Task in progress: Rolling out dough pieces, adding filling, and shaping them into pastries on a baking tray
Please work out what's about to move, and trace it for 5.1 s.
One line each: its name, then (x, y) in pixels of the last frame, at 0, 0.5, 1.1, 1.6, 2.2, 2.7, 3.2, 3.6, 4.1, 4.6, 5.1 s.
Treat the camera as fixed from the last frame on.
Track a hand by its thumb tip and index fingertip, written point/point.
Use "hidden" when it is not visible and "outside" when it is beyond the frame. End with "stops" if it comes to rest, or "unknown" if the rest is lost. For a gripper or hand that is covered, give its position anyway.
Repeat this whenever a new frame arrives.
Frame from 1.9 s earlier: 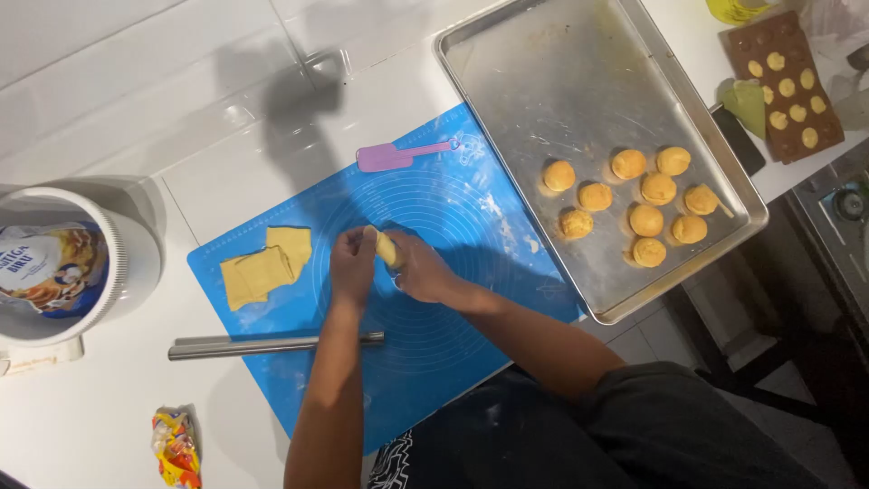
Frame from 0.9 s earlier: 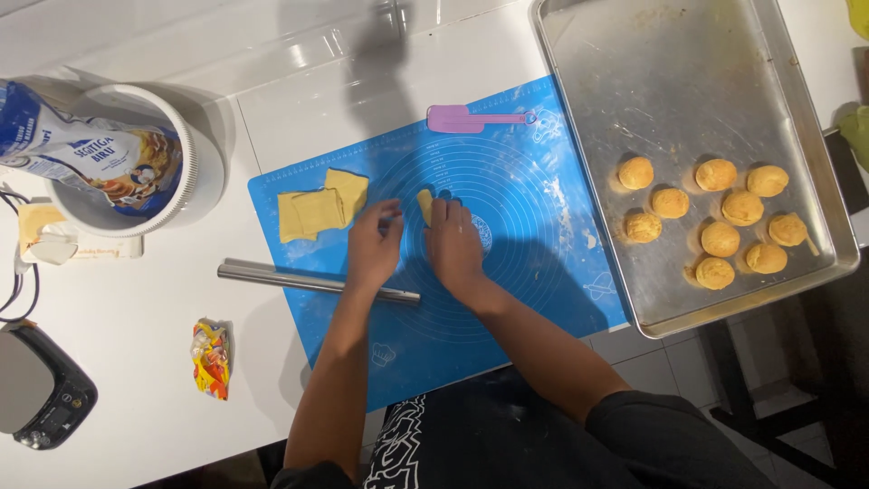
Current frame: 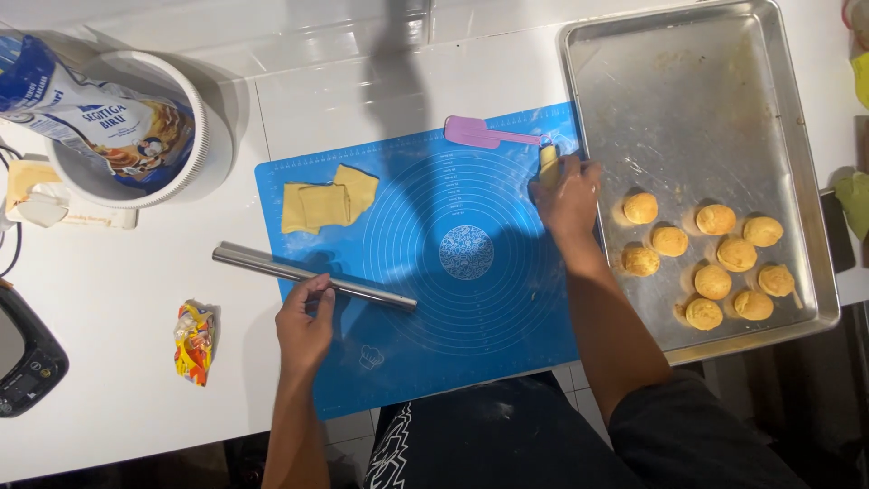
purple silicone spatula: (489, 134) (493, 134) (483, 111) (483, 111) (483, 111) (483, 111) (483, 111) (470, 103) (366, 207) (347, 197) (339, 203)
steel rolling pin: (314, 277) (315, 277) (316, 280) (261, 305) (250, 317) stops
single piece of yellow dough: (357, 189) (357, 189) (357, 189) (343, 203) (354, 231) (371, 227) (350, 202) (349, 185) (343, 186) (315, 186) (259, 191)
stack of flat dough scraps: (315, 206) (315, 206) (315, 206) (315, 206) (306, 201) (303, 201) (303, 196) (303, 196) (305, 194) (303, 193) (297, 193)
left hand: (327, 293)/(328, 277) (327, 296)/(327, 282) (346, 305)/(350, 274) (282, 324)/(295, 307) (346, 225)/(334, 220) (328, 226)/(316, 225) (347, 213)/(335, 189) (353, 224)/(339, 198) (351, 213)/(336, 200) (342, 212)/(333, 198) (329, 205)/(314, 197)
right hand: (536, 187)/(562, 162) (513, 142)/(508, 124) (363, 184)/(359, 153) (350, 201)/(348, 180) (369, 224)/(368, 212) (414, 206)/(420, 194) (459, 166)/(447, 136) (491, 103)/(488, 105) (360, 223)/(375, 222) (344, 226)/(358, 227) (331, 223)/(341, 227)

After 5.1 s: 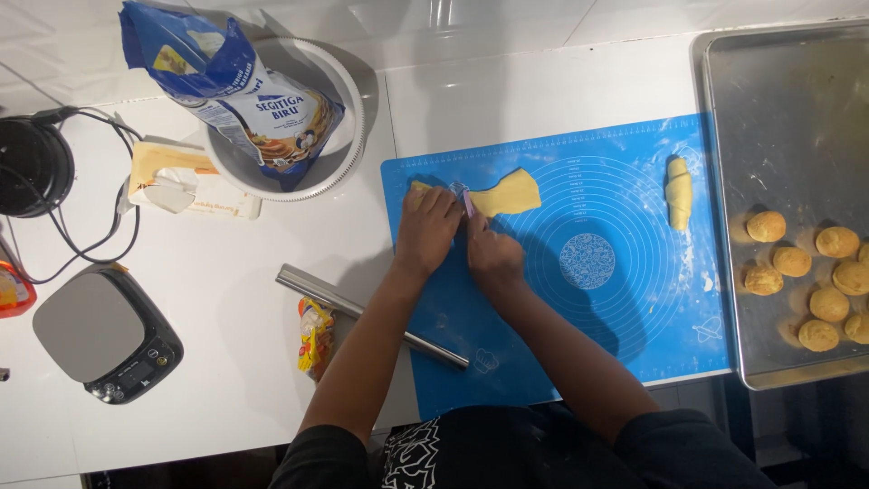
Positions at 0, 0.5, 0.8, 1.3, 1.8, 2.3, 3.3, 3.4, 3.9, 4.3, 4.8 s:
purple silicone spatula: (468, 205) (485, 134) (455, 82) stops
single piece of yellow dough: (509, 196) (509, 196) (505, 204) (556, 341) (710, 406) (660, 312) (615, 300) (611, 299) (616, 274) (606, 285) (610, 268)
stack of flat dough scraps: (424, 192) (436, 199) (439, 204) stops
left hand: (460, 206)/(445, 197) (451, 209)/(448, 182) (433, 217)/(433, 189) (502, 289)/(518, 271) (580, 295)/(637, 287) (544, 316)/(548, 289) (422, 366)/(393, 346) (424, 369)/(392, 348) (426, 375)/(393, 353) (427, 379)/(390, 359) (421, 375)/(381, 354)
right hand: (476, 227)/(479, 230) (497, 164)/(505, 162) (468, 186)/(523, 167) (528, 298)/(528, 284) (622, 365)/(636, 305) (588, 296)/(597, 260) (536, 289)/(537, 249) (553, 329)/(551, 290) (595, 271)/(603, 239) (582, 291)/(595, 248) (576, 262)/(598, 228)

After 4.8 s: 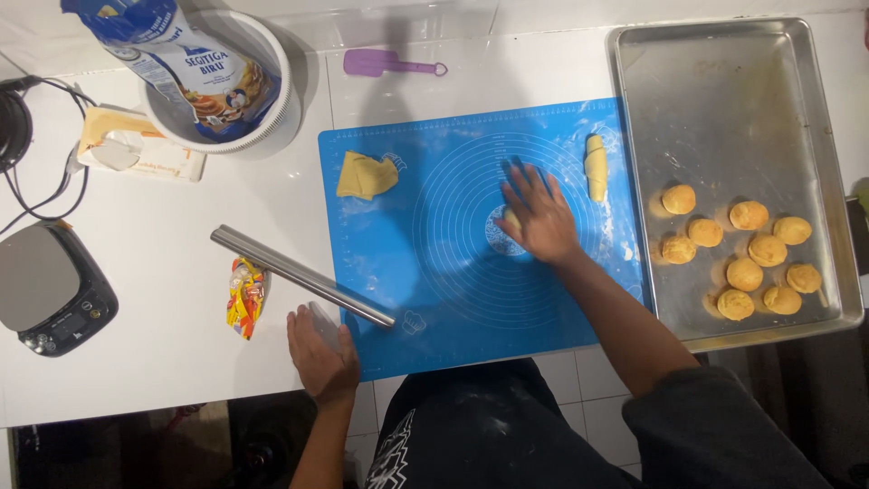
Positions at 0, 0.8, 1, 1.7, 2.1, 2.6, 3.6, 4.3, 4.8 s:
rolled crescent-style dough pastry: (596, 167) (596, 167) (596, 167) (596, 167) (596, 167) (596, 167) (596, 167) (581, 152) (544, 176)
steel rolling pin: (303, 276) (303, 276) (303, 276) (301, 278) (387, 247) (577, 176) (486, 291) (497, 282) (495, 282)
single piece of yellow dough: (512, 219) (511, 214) (510, 220) (508, 241) stops
left hand: (339, 325)/(304, 307) (338, 323)/(303, 311) (340, 322)/(302, 310) (334, 289)/(324, 301) (467, 313)/(451, 313) (526, 235)/(515, 227) (478, 286)/(475, 277) (477, 286)/(459, 261) (445, 288)/(425, 266)
right hand: (493, 223)/(503, 183) (488, 219)/(488, 184) (489, 251)/(480, 234) (497, 259)/(520, 213) (452, 358)/(457, 292) (599, 249)/(610, 248) (528, 301)/(537, 285) (570, 169)/(594, 156) (551, 184)/(541, 165)

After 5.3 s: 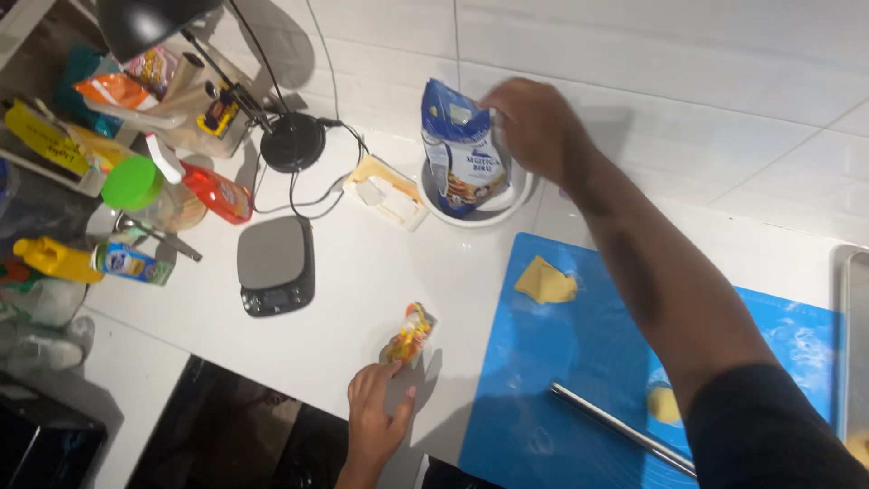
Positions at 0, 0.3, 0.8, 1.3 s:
rolled crescent-style dough pastry: (703, 350) (683, 344) hidden hidden
blue and white flour bag: (460, 147) (485, 165) (508, 214) (494, 193)
left hand: (410, 391)/(401, 367) (301, 376)/(294, 359) (289, 353)/(283, 335) (288, 345)/(282, 328)
right hand: (503, 111)/(483, 107) (466, 161)/(477, 150) (450, 163)/(458, 153) (462, 166)/(466, 156)

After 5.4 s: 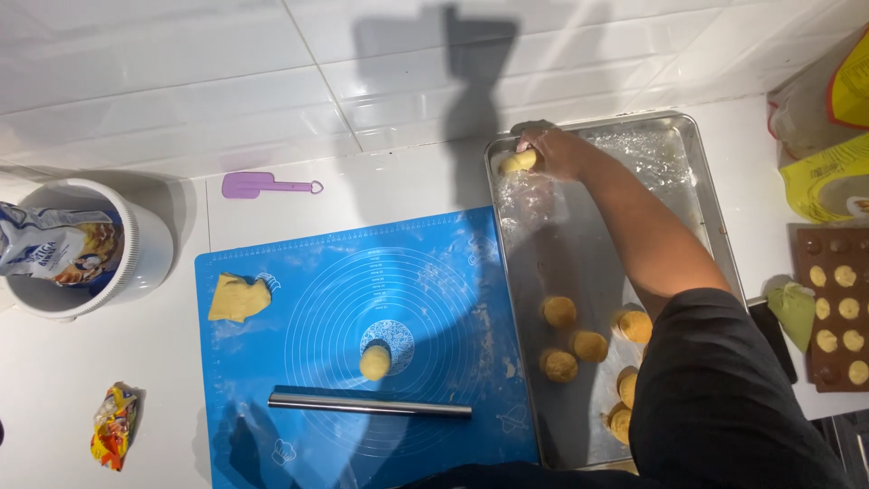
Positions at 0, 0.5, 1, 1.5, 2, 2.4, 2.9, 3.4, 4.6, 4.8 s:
rolled crescent-style dough pastry: (521, 162) (534, 166) (531, 180) (545, 169) stops
steel rolling pin: (369, 405) (369, 405) (369, 405) (380, 391) (384, 348) (386, 328) (396, 298) (375, 349) (380, 355) (381, 364)
single piece of yellow dough: (375, 360) (375, 360) (375, 360) (375, 360) (375, 360) (375, 360) (394, 344) stops
right hand: (529, 173)/(519, 148) (544, 177)/(536, 157) (546, 188)/(543, 187) (403, 411)/(408, 390) (417, 370)/(425, 357) (432, 353)/(440, 337) (448, 340)/(448, 342) (417, 353)/(421, 338) (390, 309)/(416, 267) (398, 334)/(425, 288)

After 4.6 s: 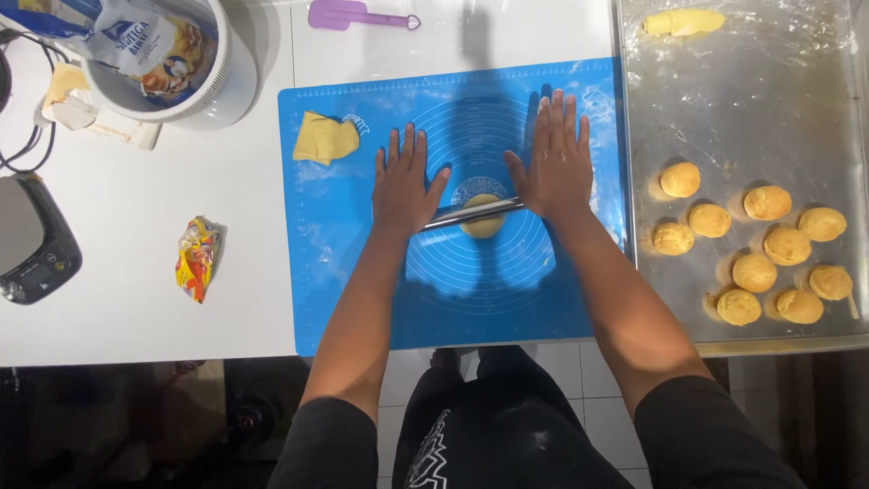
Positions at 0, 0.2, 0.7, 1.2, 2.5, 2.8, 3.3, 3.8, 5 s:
steel rolling pin: (478, 212) (480, 221) (484, 254) (482, 214) (473, 168) (474, 150) (478, 187) (473, 193) (479, 289)
single piece of yellow dough: (481, 216) (481, 216) (487, 253) (483, 212) stops
left hand: (447, 169)/(421, 130) (445, 185)/(421, 144) (443, 240)/(418, 202) (437, 180)/(426, 143) (503, 268)/(481, 226) (502, 271)/(483, 226) (471, 209)/(450, 168) (453, 143)/(424, 108) (441, 310)/(434, 285)
right hand: (504, 151)/(543, 100) (507, 184)/(544, 133) (518, 255)/(552, 217) (517, 181)/(551, 143) (447, 111)/(466, 63) (482, 59)/(501, 28) (518, 187)/(517, 176) (504, 143)/(532, 102) (523, 322)/(539, 299)

